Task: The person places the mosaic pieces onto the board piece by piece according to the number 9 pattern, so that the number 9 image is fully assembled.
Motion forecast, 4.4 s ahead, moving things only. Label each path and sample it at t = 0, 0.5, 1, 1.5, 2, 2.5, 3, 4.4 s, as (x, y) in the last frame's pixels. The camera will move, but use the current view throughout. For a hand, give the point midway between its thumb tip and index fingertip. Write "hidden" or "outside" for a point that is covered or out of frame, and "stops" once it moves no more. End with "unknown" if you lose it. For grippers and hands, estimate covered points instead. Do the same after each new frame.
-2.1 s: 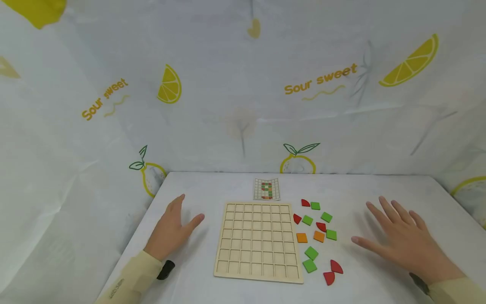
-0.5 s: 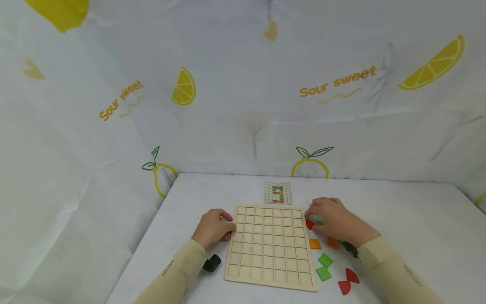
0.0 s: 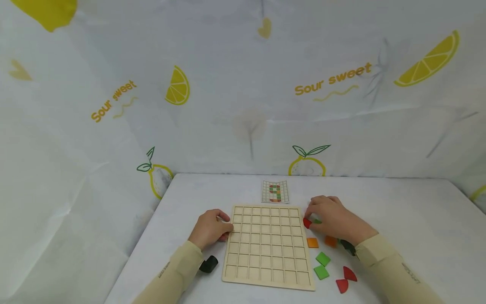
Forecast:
red quarter-circle tile: (307, 223) (306, 224) (307, 224) (308, 221) (307, 216) (275, 213) (256, 215) (255, 218)
right hand: (313, 227) (313, 227) (313, 228) (316, 225) (313, 220) (283, 216) (264, 218) (264, 221)

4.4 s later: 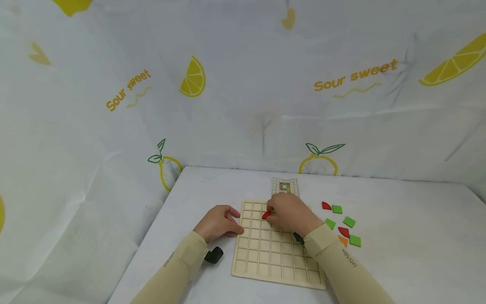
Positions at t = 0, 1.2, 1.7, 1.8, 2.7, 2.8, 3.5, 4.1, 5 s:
green square tile: (349, 222) (349, 222) (350, 222) (350, 222) (351, 222) (350, 220) (349, 219) (327, 213) (279, 213)
right hand: (275, 218) (276, 219) (319, 215) (330, 217) (360, 226) (361, 226) (360, 223) (336, 218) (287, 217)

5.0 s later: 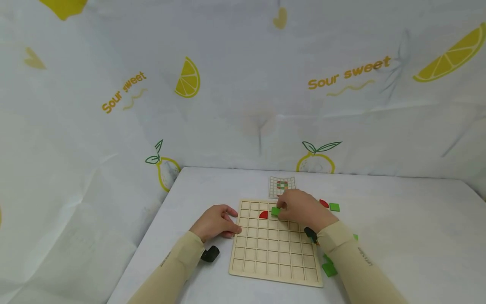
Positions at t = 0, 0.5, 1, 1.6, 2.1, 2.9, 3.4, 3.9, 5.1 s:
red quarter-circle tile: (323, 203) (323, 203) (323, 203) (323, 203) (323, 203) (323, 203) (323, 203) (323, 202) (311, 205)
right hand: (285, 215) (284, 219) (284, 218) (284, 219) (283, 218) (330, 205) (330, 205) (329, 206) (316, 210)

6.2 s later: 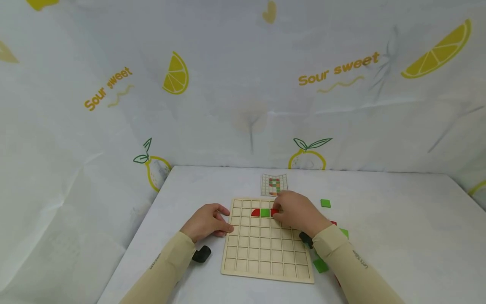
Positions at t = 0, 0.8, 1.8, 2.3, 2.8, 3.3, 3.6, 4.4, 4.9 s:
green square tile: (325, 203) (325, 203) (325, 203) (325, 203) (325, 203) (326, 203) (326, 203) (301, 207) (271, 214)
right hand: (281, 217) (281, 217) (281, 216) (314, 206) (336, 206) (336, 206) (335, 207) (308, 210) (279, 219)

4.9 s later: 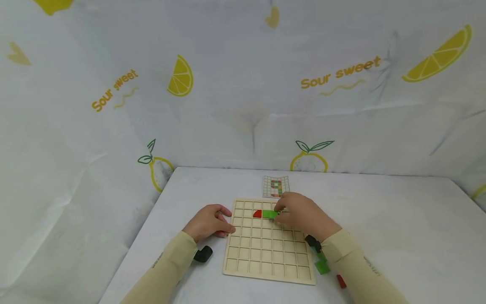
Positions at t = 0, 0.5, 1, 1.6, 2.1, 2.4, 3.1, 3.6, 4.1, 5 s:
green square tile: (273, 215) (258, 220) stops
green square tile: (345, 235) (345, 235) (345, 235) (345, 235) (345, 235) (345, 235) (345, 235) (344, 234) (330, 224) (281, 218)
right hand: (281, 220) (266, 224) (264, 225) (264, 225) (266, 224) (286, 220) (351, 237) (353, 239) (340, 228) (288, 223)

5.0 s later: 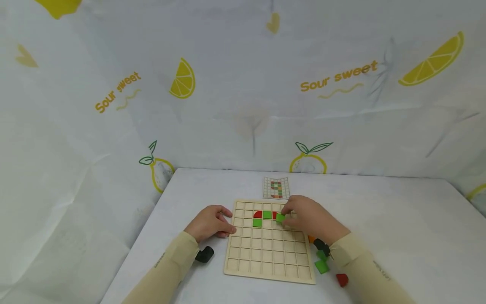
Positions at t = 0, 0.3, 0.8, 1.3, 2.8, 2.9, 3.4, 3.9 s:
right hand: (288, 223) (285, 226) (285, 228) (284, 228) (317, 221) (324, 223) (341, 232) (340, 229)

